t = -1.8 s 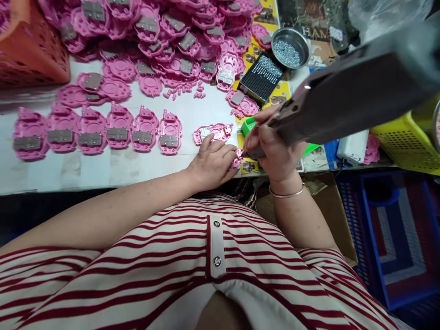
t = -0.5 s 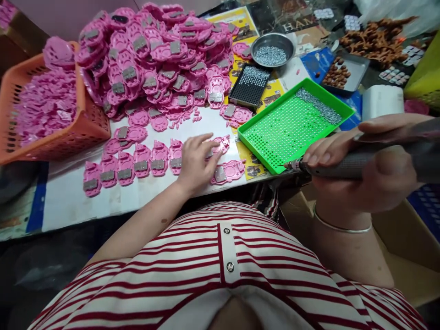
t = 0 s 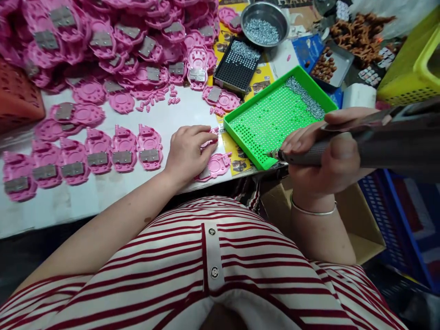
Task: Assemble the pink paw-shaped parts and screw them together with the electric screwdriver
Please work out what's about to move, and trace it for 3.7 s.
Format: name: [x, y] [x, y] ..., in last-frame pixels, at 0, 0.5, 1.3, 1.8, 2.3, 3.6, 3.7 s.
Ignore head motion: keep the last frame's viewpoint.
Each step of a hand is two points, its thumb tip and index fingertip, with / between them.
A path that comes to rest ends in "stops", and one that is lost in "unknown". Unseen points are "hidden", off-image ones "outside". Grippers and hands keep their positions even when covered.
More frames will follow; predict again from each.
dark gray electric screwdriver: [375, 143] [371, 134] hidden hidden [289, 49] [263, 37] [253, 34]
left hand: [215, 143]/[219, 139] [214, 145]/[217, 139] [214, 142]/[214, 131] [214, 141]/[215, 131] [214, 142]/[215, 132] [214, 142]/[209, 119] [214, 141]/[210, 119]
right hand: [331, 133]/[319, 127] [315, 132]/[311, 115] unknown

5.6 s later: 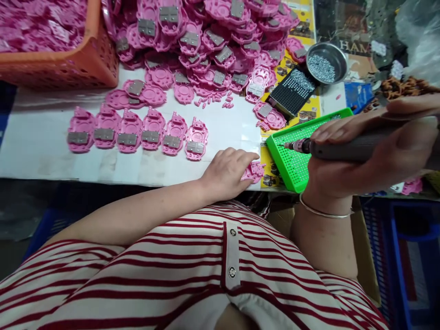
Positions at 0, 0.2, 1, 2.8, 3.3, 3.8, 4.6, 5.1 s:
dark gray electric screwdriver: [382, 145] [382, 149] [420, 153] [378, 113] hidden hidden [406, 117] [423, 138]
pink paw-shaped part with gray plate: [196, 140] [199, 135] [239, 148] [243, 148] [243, 148] [242, 148] [245, 145] [244, 145]
pink paw-shaped part with gray plate: [173, 135] [175, 129] [235, 128] [240, 125] stops
left hand: [254, 175]/[257, 154] [223, 149]/[210, 131] [241, 155]/[240, 146] [253, 155]/[252, 146] [254, 154]/[255, 152] [254, 155]/[255, 152] [263, 155]/[262, 156] [254, 150]/[252, 151]
right hand: [419, 111]/[378, 114] [411, 124]/[386, 113] [384, 138]/[379, 121] [312, 114]/[310, 105] unknown

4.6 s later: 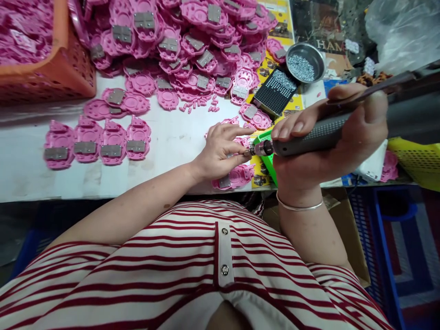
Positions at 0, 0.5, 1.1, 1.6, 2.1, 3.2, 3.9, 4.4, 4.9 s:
dark gray electric screwdriver: [364, 121] [378, 141] [363, 129] [338, 95] hidden [375, 109] [349, 58] [333, 55] [355, 55]
left hand: [250, 156]/[250, 156] [241, 151]/[241, 152] [246, 154]/[243, 139] [244, 154]/[242, 140] [242, 153]/[240, 140] [240, 159]/[239, 143] stops
right hand: [366, 104]/[333, 99] [424, 103]/[392, 105] [341, 111]/[323, 106] [282, 100]/[279, 97] unknown

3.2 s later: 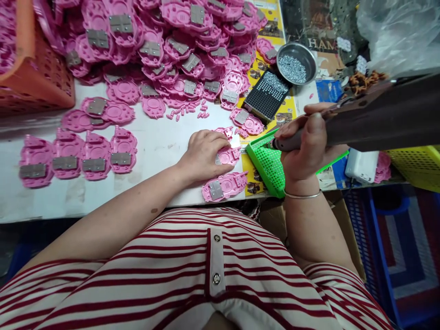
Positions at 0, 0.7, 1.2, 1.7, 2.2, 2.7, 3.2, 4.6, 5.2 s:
dark gray electric screwdriver: [364, 121] [334, 69] [318, 63] [341, 66] [373, 112] [377, 101] [321, 50] [341, 87] [337, 79]
left hand: [232, 165]/[230, 149] [231, 167]/[233, 146] [232, 166]/[232, 147] [232, 165]/[232, 147] [231, 167]/[232, 146] [231, 167]/[232, 147] [232, 164]/[233, 146] [231, 147]/[228, 143] [233, 150]/[228, 135]
right hand: [315, 116]/[304, 104] [256, 83]/[251, 84] [239, 89]/[229, 97] [259, 84]/[248, 78] [305, 114]/[299, 107] [333, 96]/[313, 84] [247, 71]/[246, 77] [304, 78]/[279, 84] [278, 81]/[264, 80]

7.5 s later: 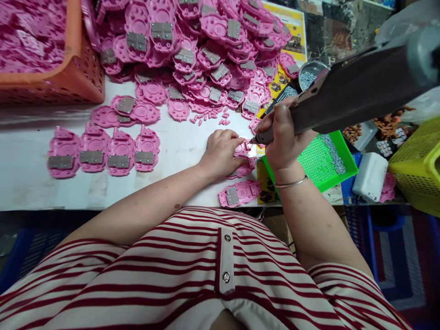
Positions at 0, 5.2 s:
pink paw-shaped part with gray plate: [146, 149] [217, 179]
pink paw-shaped part with gray plate: [120, 154] [201, 163]
pink paw-shaped part with gray plate: [93, 149] [189, 149]
left hand: [246, 157]/[245, 142] [219, 182]/[214, 148]

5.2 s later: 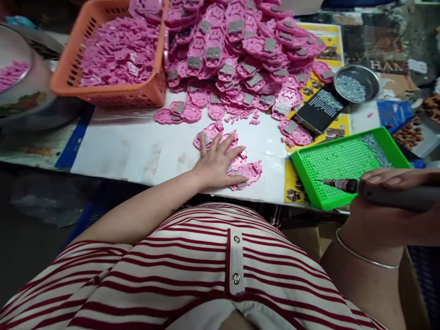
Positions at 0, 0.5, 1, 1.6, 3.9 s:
dark gray electric screwdriver: hidden outside outside outside [436, 207]
pink paw-shaped part with gray plate: [245, 175] [259, 175] [268, 187] stops
pink paw-shaped part with gray plate: [231, 160] [247, 156] [245, 163] stops
pink paw-shaped part with gray plate: [221, 147] [239, 145] stops
left hand: [247, 178]/[243, 148] [264, 188]/[266, 163] [284, 194]/[287, 183] [287, 196]/[289, 186] [286, 191]/[282, 185]

